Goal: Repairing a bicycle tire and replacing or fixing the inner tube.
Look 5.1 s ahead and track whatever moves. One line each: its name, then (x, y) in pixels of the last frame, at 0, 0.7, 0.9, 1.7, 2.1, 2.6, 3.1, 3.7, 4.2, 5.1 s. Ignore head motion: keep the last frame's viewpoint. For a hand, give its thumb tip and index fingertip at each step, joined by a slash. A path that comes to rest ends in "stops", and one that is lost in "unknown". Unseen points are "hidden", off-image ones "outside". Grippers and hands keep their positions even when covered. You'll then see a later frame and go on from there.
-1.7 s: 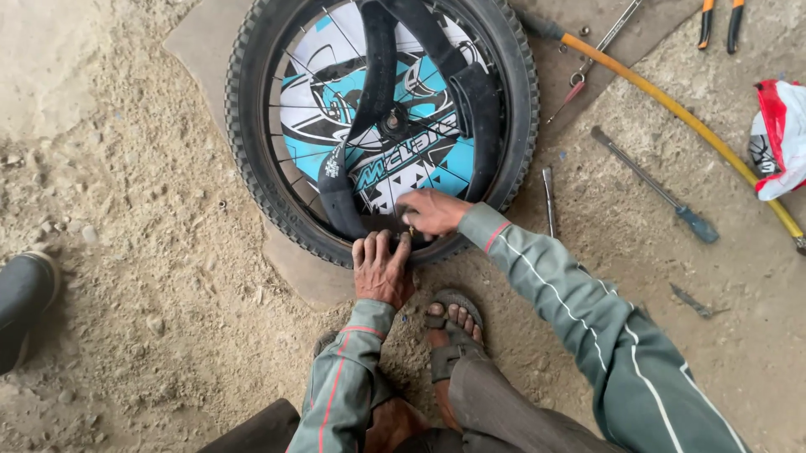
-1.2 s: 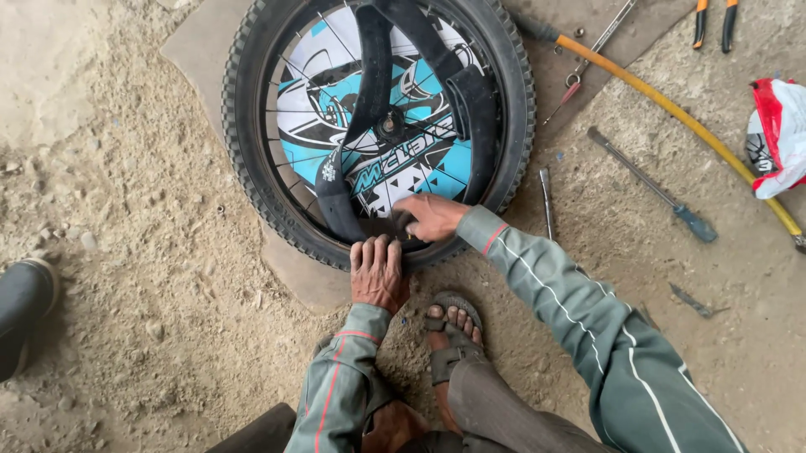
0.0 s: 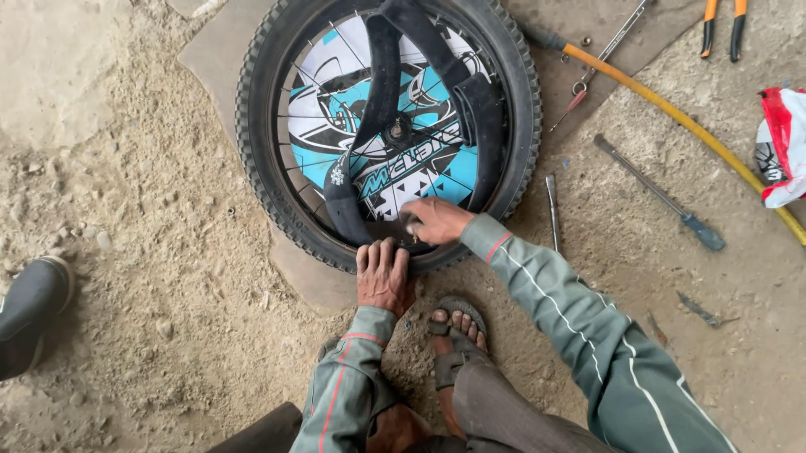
black rubber inner tube: (380, 107) (373, 105) (357, 115) (335, 93) (310, 83) (315, 105) (327, 118) (355, 121) (345, 132) (340, 141)
left hand: (410, 278)/(403, 255) (414, 271)/(405, 253) (458, 267)/(446, 232) (339, 179)/(333, 185) (376, 216)/(392, 196) (412, 270)/(410, 242) (401, 288)/(410, 258) (484, 267)/(466, 220) (383, 219)/(396, 197) (377, 253)/(389, 241)
right hand: (414, 231)/(412, 225) (422, 224)/(413, 212) (452, 210)/(448, 195) (438, 215)/(443, 207) (431, 229)/(434, 216) (428, 250)/(433, 235) (442, 272)/(435, 260) (492, 240)/(478, 222) (435, 245)/(444, 215) (423, 256)/(426, 235)

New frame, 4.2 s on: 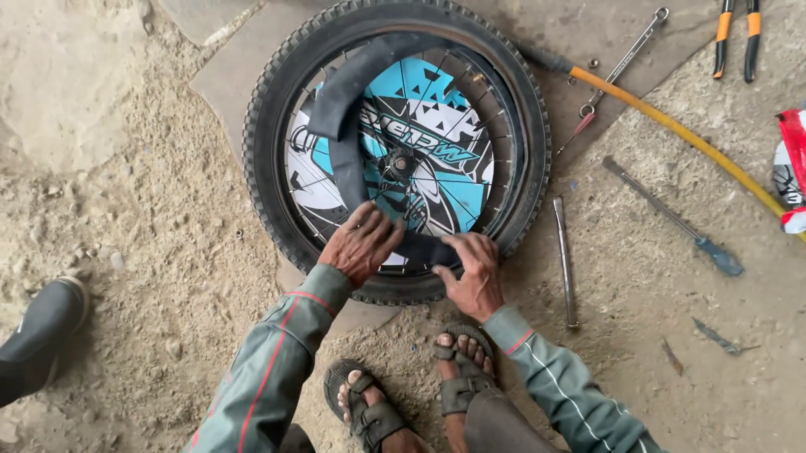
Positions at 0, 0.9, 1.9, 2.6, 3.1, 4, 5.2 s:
bicycle wheel with knobby tire and blue-white disc: (398, 156) (398, 156) (401, 167) (396, 161) (394, 163) (382, 167) (388, 170)
black rubber inner tube: (345, 157) (341, 165) (342, 171) (323, 173) (295, 183) (288, 209) (312, 209)
left hand: (384, 243)/(397, 221) (380, 276)/(391, 263) (392, 321)/(398, 263) (396, 307)/(397, 285) (424, 278)/(433, 245) (420, 309)/(413, 272) (431, 316)/(424, 289)
right hand: (437, 268)/(446, 238) (426, 278)/(428, 257) (439, 298)/(432, 277) (445, 300)/(446, 286) (458, 256)/(454, 245) (451, 303)/(443, 265) (479, 284)/(475, 273)

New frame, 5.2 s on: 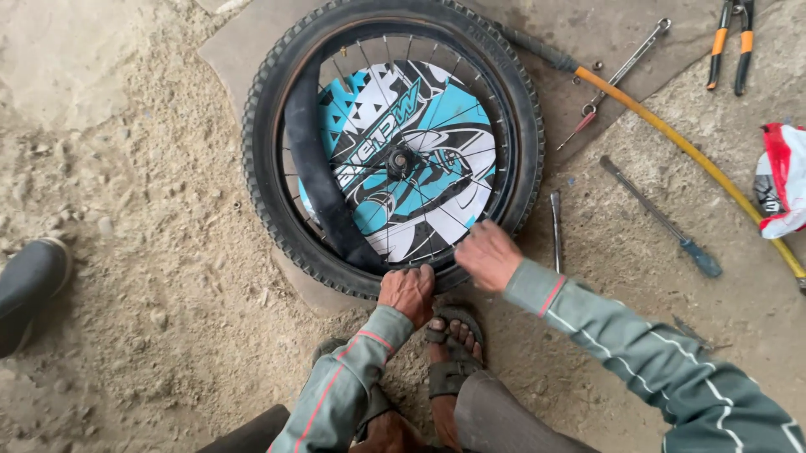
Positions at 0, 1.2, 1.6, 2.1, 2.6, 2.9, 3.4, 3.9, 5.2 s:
bicycle wheel with knobby tire and blue-white disc: (395, 152) (388, 158) (396, 164) (396, 171) (401, 166) (394, 167) (396, 166) (403, 160) (404, 161)
black rubber inner tube: (317, 186) (335, 232) (357, 247) (347, 257) (340, 246) (332, 245) (338, 246) (345, 246) (353, 257)
left hand: (427, 300)/(423, 273) (481, 274)/(469, 238) (426, 266)/(430, 236) (427, 317)/(417, 267) (431, 281)/(436, 253) (431, 301)/(443, 263) (436, 298)/(435, 271) (442, 299)/(438, 270) (412, 305)/(414, 250)
right hand: (477, 272)/(473, 261) (503, 234)/(485, 216) (459, 258)/(460, 235) (457, 297)/(448, 249) (467, 283)/(451, 245) (470, 291)/(472, 266) (478, 285)/(476, 272) (479, 275)/(463, 267) (444, 299)/(440, 254)

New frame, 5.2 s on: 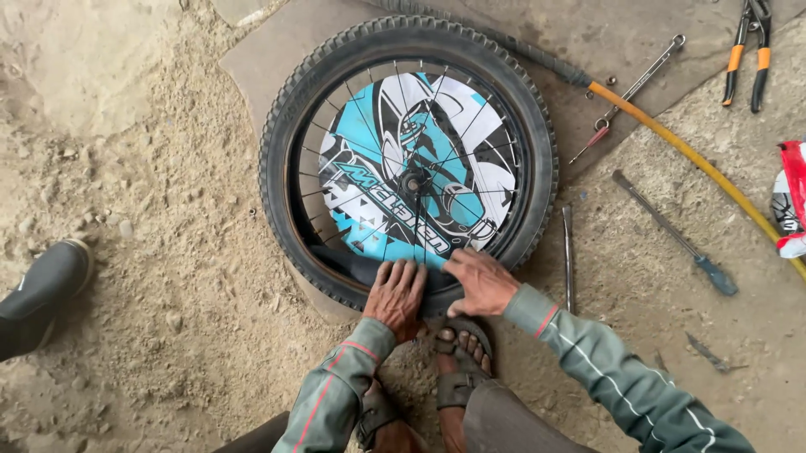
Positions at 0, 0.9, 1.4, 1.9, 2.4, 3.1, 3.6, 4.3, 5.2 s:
black rubber inner tube: (359, 268) (379, 283) hidden hidden hidden hidden hidden hidden hidden
left hand: (417, 317)/(420, 262) (429, 312)/(420, 296) (422, 301)/(423, 289) (398, 322)/(399, 271) (392, 316)/(398, 286) (391, 311)/(396, 293) (408, 319)/(397, 291) (377, 290)/(335, 293) (355, 291)/(346, 280)
right hand: (449, 311)/(445, 266) (463, 303)/(462, 285) (477, 300)/(470, 276) (473, 298)/(467, 284) (455, 297)/(452, 287) (452, 302)/(446, 293) (463, 299)/(453, 285) (403, 328)/(400, 296) (394, 307)/(400, 283)

